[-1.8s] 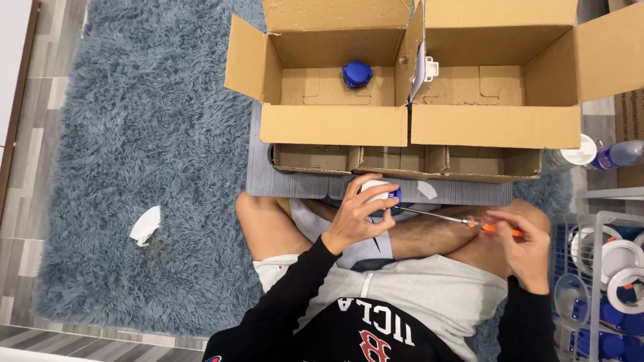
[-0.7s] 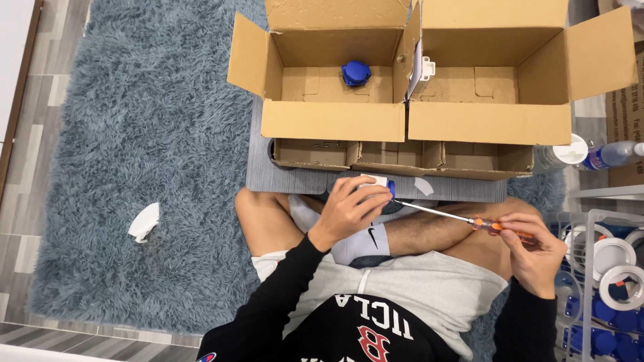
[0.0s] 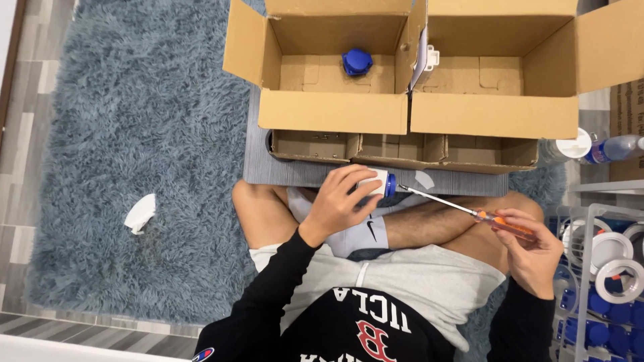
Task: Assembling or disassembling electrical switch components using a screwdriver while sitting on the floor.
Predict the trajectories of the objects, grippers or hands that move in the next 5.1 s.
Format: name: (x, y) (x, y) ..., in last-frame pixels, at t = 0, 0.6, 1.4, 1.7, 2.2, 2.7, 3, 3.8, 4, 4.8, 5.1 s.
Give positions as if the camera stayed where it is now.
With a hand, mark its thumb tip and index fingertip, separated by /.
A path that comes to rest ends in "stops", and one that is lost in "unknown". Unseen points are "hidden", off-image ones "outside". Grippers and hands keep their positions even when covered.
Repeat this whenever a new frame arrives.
orange-handled screwdriver: (478, 214) (478, 215) (471, 220) (468, 218) (466, 218) (463, 215) (459, 215) (456, 214) stops
right hand: (497, 235)/(507, 223) (517, 227)/(520, 219) (510, 227)/(515, 222) (504, 225)/(510, 219) (504, 222)/(507, 218) (501, 217)/(502, 214) (495, 212)/(484, 219) (483, 218)/(483, 206) (482, 228)/(489, 211) (483, 216)/(474, 204) (478, 221)/(479, 207)

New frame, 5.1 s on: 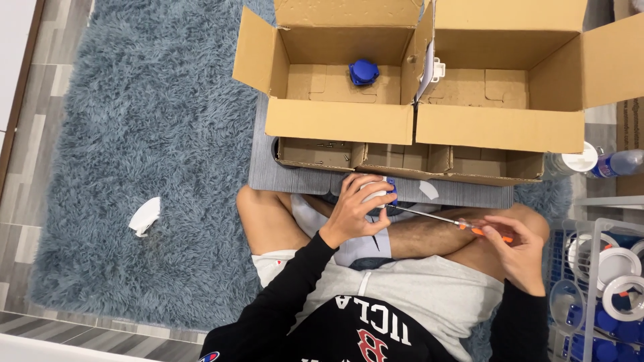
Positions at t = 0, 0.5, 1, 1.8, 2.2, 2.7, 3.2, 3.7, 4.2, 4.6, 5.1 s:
orange-handled screwdriver: (460, 224) (461, 225) (465, 226) (484, 239) (470, 248) (430, 236) (427, 234) (420, 214) (421, 209) stops
blue flip-lid socket with black core: (391, 192) (392, 191) (392, 191) (392, 190) (394, 192) (393, 192) (391, 193) (387, 195) (375, 191) (386, 232) (392, 236)
left hand: (382, 208)/(394, 198) (385, 207)/(395, 198) (385, 206)/(395, 198) (390, 206)/(396, 203) (352, 178)/(358, 170) (387, 206)/(398, 194) (386, 208)/(402, 189) (391, 212)/(394, 194) (385, 206)/(385, 179) (401, 255)/(394, 221) (399, 259)/(397, 229)
right hand: (486, 232)/(487, 218) (487, 225)/(484, 217) (486, 226)/(480, 217) (501, 240)/(500, 233) (476, 245)/(477, 234) (428, 230)/(430, 222) (417, 228)/(416, 221) (427, 219)/(425, 212) (419, 225)/(421, 213) (412, 231)/(404, 220) (409, 227)/(403, 216)

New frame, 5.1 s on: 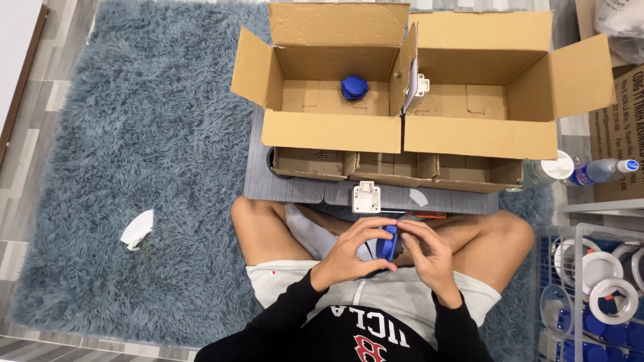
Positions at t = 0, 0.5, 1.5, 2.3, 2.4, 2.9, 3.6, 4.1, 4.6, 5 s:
orange-handled screwdriver: (417, 213) (417, 213) (417, 213) (402, 213) (401, 213) (398, 243) (373, 225) stops
blue flip-lid socket with black core: (388, 243) (388, 242) (368, 240) (359, 237) (353, 235) (330, 232) (345, 225) (350, 227) (350, 230) (342, 223)
black rubber gasket: (399, 238) (404, 221) (441, 169) stops
left hand: (396, 265)/(393, 236) (395, 263)/(389, 233) (377, 256)/(367, 229) (357, 240)/(361, 224) (349, 234)/(358, 220) (310, 219)/(333, 213) (341, 222)/(353, 213) (350, 219)/(359, 221) (350, 223)/(360, 224) (343, 217)/(352, 215)
right hand: (404, 235)/(398, 224) (410, 235)/(401, 231) (400, 250)/(396, 245) (402, 211)/(399, 202) (402, 221)/(398, 218) (418, 261)/(408, 249) (420, 257)/(402, 239) (430, 251)/(405, 237) (419, 267)/(400, 246) (418, 258)/(402, 244)

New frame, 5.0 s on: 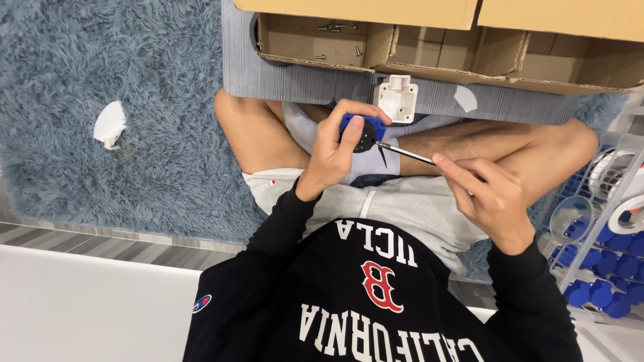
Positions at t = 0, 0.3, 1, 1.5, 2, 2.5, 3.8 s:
orange-handled screwdriver: (431, 162) (426, 161) (429, 162) (414, 169) (417, 164) (410, 161) (419, 162)
left hand: (363, 121)/(375, 118) (372, 122)/(385, 122) (377, 118)/(393, 120) (370, 115)/(389, 118) (367, 111)/(387, 116) (365, 112)/(383, 116) (361, 127)/(376, 131)
right hand: (452, 171)/(437, 155) (451, 169)/(434, 154) (452, 162)/(434, 156) (425, 174)/(411, 165) (428, 169)/(418, 160) (423, 171)/(408, 161) (423, 160)/(418, 154)

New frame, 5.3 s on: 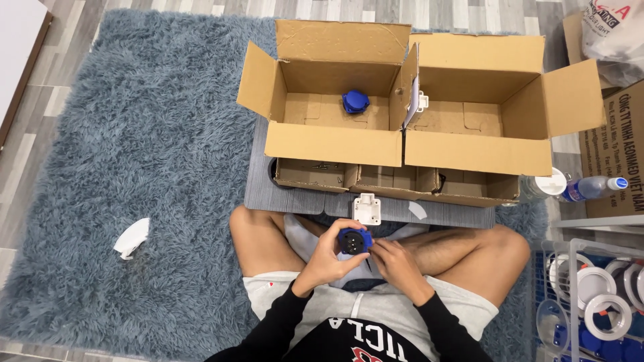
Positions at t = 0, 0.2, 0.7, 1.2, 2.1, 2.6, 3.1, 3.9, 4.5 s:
blue flip-lid socket with black core: (354, 241) (356, 244) (362, 251) (372, 264) (375, 262) (372, 255) (373, 253) stops
left hand: (370, 258)/(362, 229) (369, 259)/(358, 230) (354, 244)/(369, 234) (367, 254)/(378, 247) (366, 243)/(377, 252) (371, 258)/(381, 240) (381, 269)/(378, 235) stops
right hand: (374, 253)/(368, 250) (368, 260)/(365, 257) (370, 270)/(372, 235) (367, 278)/(372, 243) (372, 283)/(378, 245) (364, 272)/(380, 238) (387, 257)/(384, 237) (384, 262)/(389, 236) (390, 255)/(387, 235)

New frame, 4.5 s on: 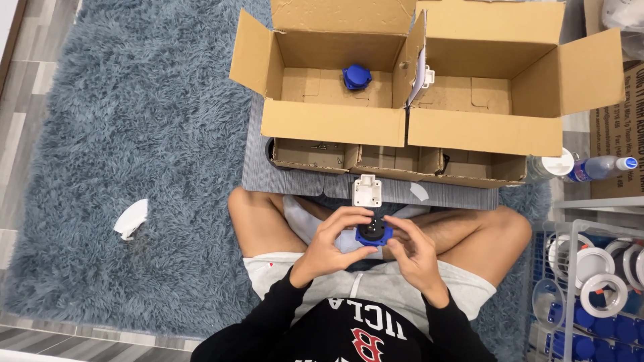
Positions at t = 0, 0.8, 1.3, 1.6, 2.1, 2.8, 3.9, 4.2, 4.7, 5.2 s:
blue flip-lid socket with black core: (373, 232) (370, 224) (372, 229) (377, 229) (374, 239) (374, 238) (361, 99) stops
white square socket base: (367, 191) (367, 191) (367, 191) (367, 191) (367, 191) (367, 191) (367, 191) (372, 189) (368, 218) (376, 223)
left hand: (376, 248)/(372, 218) (372, 240)/(368, 213) (367, 238)/(369, 217) (366, 243)/(371, 210) (359, 233)/(372, 221) (360, 229)/(380, 223) (356, 103)/(354, 78) (356, 167)/(351, 151) (342, 216)/(349, 197) (372, 246)/(367, 210)
right hand: (388, 238)/(385, 217) (388, 236)/(390, 217) (374, 245)/(383, 214) (371, 246)/(384, 217) (367, 256)/(378, 228) (366, 258)/(388, 214) (372, 222)/(379, 202) (364, 211)/(371, 198) (367, 236)/(388, 211) (385, 241)/(383, 202)

